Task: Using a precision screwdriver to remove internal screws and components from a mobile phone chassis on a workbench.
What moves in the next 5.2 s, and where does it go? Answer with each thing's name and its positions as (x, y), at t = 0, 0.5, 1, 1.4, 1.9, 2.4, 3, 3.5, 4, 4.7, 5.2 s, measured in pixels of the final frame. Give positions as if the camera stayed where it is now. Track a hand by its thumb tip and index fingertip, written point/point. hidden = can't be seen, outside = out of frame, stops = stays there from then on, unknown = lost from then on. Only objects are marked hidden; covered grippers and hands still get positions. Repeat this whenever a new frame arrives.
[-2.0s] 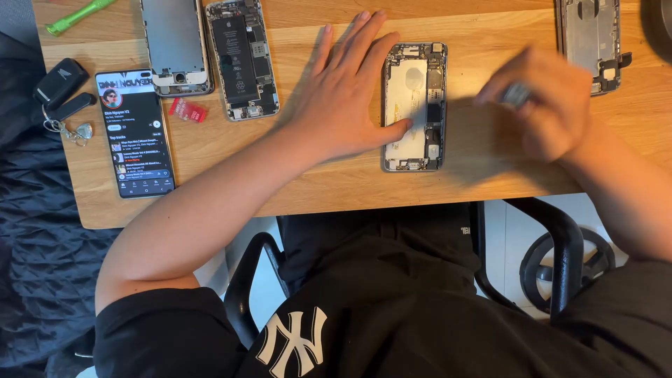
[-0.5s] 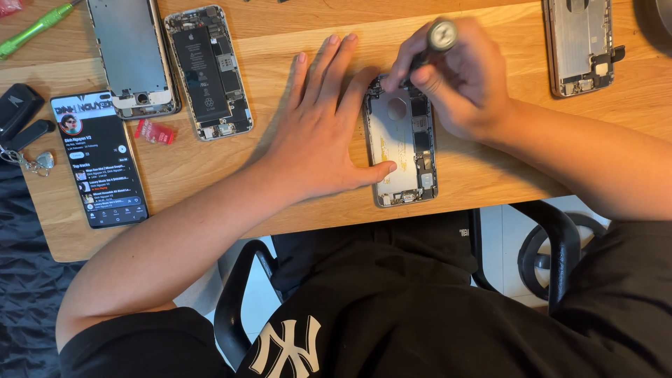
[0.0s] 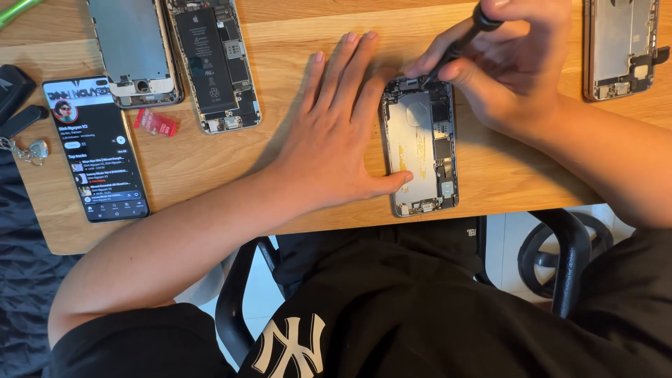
black precision screwdriver: (460, 44) (455, 47) (466, 76) (463, 60) (457, 64) (462, 66) (475, 60) (483, 55) (662, 52) hidden hidden
phone chassis with yellow glue residue: (420, 146) (417, 142) (418, 142) (417, 141) (417, 140) (417, 140) (418, 140) (420, 142) (423, 148) (429, 161) (425, 158)
empty phone chassis with protruding flex cable: (624, 40) (624, 40) (624, 40) (624, 40) (624, 40) (624, 40) (624, 40) (624, 40) (621, 38) outside outside
left hand: (410, 179)/(386, 72) (409, 177)/(382, 75) (407, 179)/(389, 74) (407, 180)/(390, 71) (406, 179)/(391, 69) (407, 180)/(389, 74) (407, 179)/(389, 72) (405, 180)/(390, 71) (420, 215)/(427, 87) (424, 238)/(450, 122) (415, 235)/(447, 121)
right hand: (448, 72)/(487, 17) (444, 66)/(488, 22) (449, 72)/(475, 74) (457, 67)/(485, 45) (439, 78)/(491, 47) (439, 82)/(477, 58) (467, 54)/(489, 42) (471, 54)/(518, 23) (593, 39)/(670, 6) outside unknown

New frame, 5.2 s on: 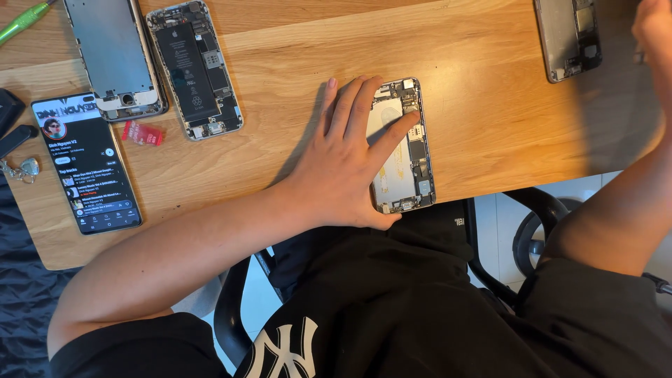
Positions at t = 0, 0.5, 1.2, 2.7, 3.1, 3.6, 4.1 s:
black precision screwdriver: hidden hidden (477, 101) (474, 125) (451, 154) (484, 141) (586, 66)
phone chassis with yellow glue residue: (398, 146) (391, 147) (388, 142) (295, 66) (265, 75) stops
empty phone chassis with protruding flex cable: (648, 23) (650, 21) (455, 80) (365, 62) (336, 65) stops
small phone chassis with Apple logo cutout: (569, 26) (569, 26) (569, 26) (451, 80) (419, 107) stops
left hand: (400, 222)/(416, 112) (391, 229)/(407, 109) (390, 221)/(404, 104) (370, 122)/(341, 97) (359, 113)/(322, 69) (391, 155)/(408, 130) (389, 164)/(400, 154)

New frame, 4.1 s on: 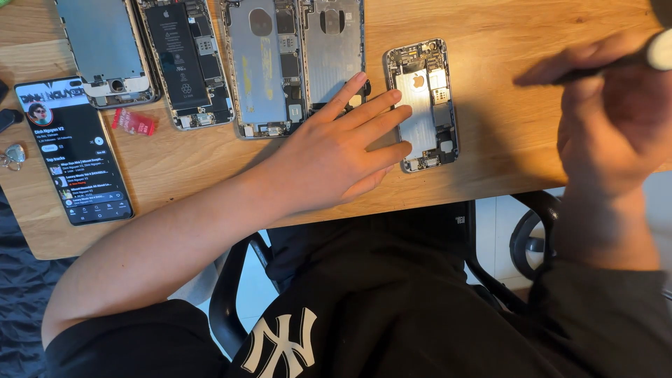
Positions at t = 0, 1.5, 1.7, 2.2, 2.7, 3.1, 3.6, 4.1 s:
black precision screwdriver: (609, 66) (433, 11) (438, 20) (435, 15) (435, 5) (433, 5) (431, 9) (431, 13)
left hand: (390, 162)/(401, 152) (383, 129)/(388, 143) (384, 129)/(388, 143) (382, 133)/(389, 145) (388, 137)/(389, 146) (386, 136)/(388, 147) stops
right hand: (581, 72)/(585, 57) (415, 41)/outside (409, 58)/outside (435, 28)/outside (422, 33)/outside (424, 37)/outside (424, 39)/outside (415, 30)/outside

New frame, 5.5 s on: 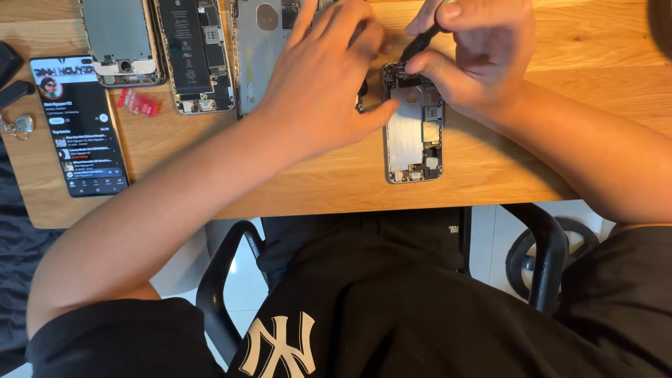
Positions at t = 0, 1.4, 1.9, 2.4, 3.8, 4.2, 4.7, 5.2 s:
black precision screwdriver: (424, 38) (421, 29) (428, 20) (456, 17) (482, 33) (481, 31) (466, 27) (456, 37)
left hand: (398, 103)/(379, 61) (399, 110)/(391, 51) (400, 114)/(380, 63) (406, 92)/(397, 98) (407, 144)/(400, 58) (407, 143)/(403, 52) (406, 142)/(403, 53) (407, 147)/(403, 59)
right hand: (413, 62)/(454, 20) (409, 55)/(447, 1) (430, 32)/outside (465, 22)/outside (457, 59)/(522, 16) (477, 38)/(522, 12) (455, 45)/outside (445, 55)/(492, 8)

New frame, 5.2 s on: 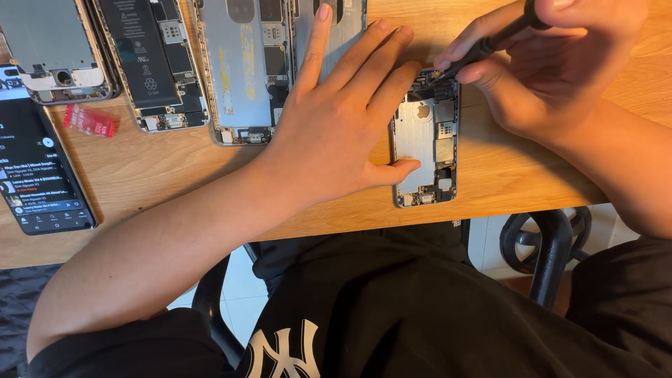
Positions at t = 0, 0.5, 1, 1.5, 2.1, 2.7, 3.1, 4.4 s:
black precision screwdriver: (488, 44) (479, 55) (473, 70) (469, 75) (465, 56) (464, 53) stops
left hand: (417, 162)/(415, 62) (419, 163)/(411, 69) (419, 165)/(412, 72) (418, 166)/(414, 70) (417, 162)/(412, 66) (417, 162)/(416, 63) (417, 158)/(415, 61) (413, 138)/(409, 72)
right hand: (469, 62)/(546, 13) (449, 68)/(528, 23) (454, 80)/(504, 57) (446, 92)/(516, 56) (450, 75)/(510, 31) (441, 84)/(516, 18) (450, 69)/outside (444, 70)/(537, 16)

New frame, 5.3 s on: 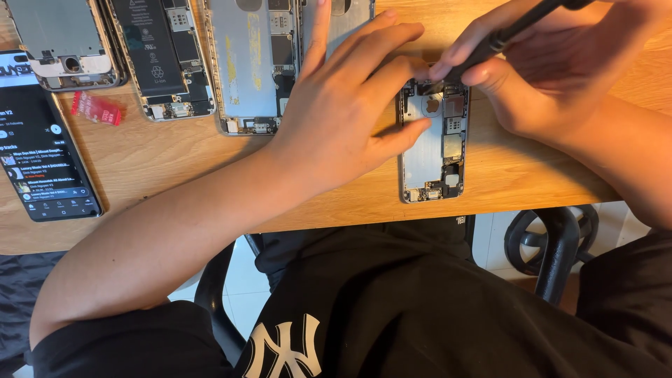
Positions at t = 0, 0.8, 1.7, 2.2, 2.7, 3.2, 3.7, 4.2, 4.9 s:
black precision screwdriver: (500, 38) (474, 38) (471, 59) (477, 61) (477, 61) (474, 55) (477, 26) (480, 23) (469, 44)
left hand: (426, 118)/(413, 74) (422, 151)/(390, 63) (419, 146)/(418, 55) (419, 148)/(408, 57) (418, 147)/(407, 60) (417, 147)/(407, 59) (425, 125)/(408, 68) (421, 113)/(411, 109) (418, 139)/(394, 64)
right hand: (474, 56)/outside (451, 65)/(537, 0) (443, 87)/(503, 41) (459, 78)/(508, 47) (469, 62)/(514, 48) (458, 75)/(517, 36) (471, 39)/outside (492, 24)/outside (445, 64)/(511, 11)

